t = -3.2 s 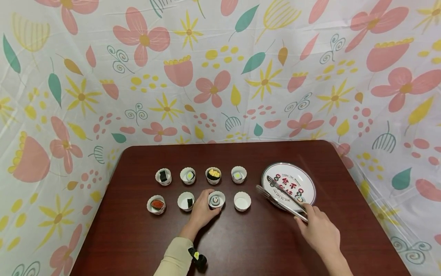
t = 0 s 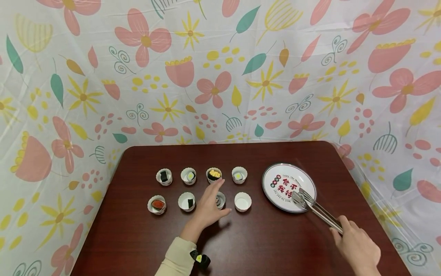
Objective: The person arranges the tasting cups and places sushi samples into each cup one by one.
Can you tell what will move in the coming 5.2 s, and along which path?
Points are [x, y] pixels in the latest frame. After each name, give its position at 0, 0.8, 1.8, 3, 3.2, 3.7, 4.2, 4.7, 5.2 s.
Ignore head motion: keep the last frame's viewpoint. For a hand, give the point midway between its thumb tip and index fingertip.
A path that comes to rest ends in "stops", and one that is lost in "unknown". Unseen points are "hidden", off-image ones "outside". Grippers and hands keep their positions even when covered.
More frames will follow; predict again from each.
metal tongs: [319, 211] [310, 205] [302, 202] [274, 204] [270, 204] [267, 205] [274, 201] [291, 198] [306, 204]
round sushi roll with white rice and seaweed swirl: [300, 198] [292, 192] [284, 189] [254, 193] [248, 194] [244, 200] stops
left hand: [235, 194] [252, 200] stops
right hand: [343, 227] [333, 219] [325, 217] [297, 214] [292, 215] [290, 216] [295, 213] [312, 214] [326, 221]

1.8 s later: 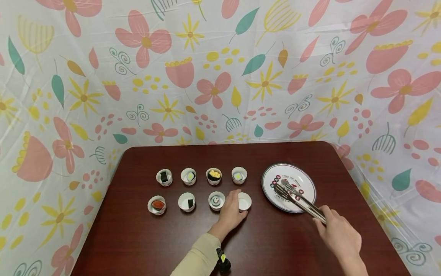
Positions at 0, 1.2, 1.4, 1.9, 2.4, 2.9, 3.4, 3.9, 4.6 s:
metal tongs: [302, 202] [274, 203] [270, 203] [267, 204] [274, 201] [291, 198] [305, 204] [311, 207] [310, 205]
round sushi roll with white rice and seaweed swirl: [283, 189] [254, 193] [248, 194] [244, 200] stops
right hand: [324, 216] [297, 214] [292, 215] [289, 216] [295, 213] [311, 214] [325, 220] [332, 223] [331, 222]

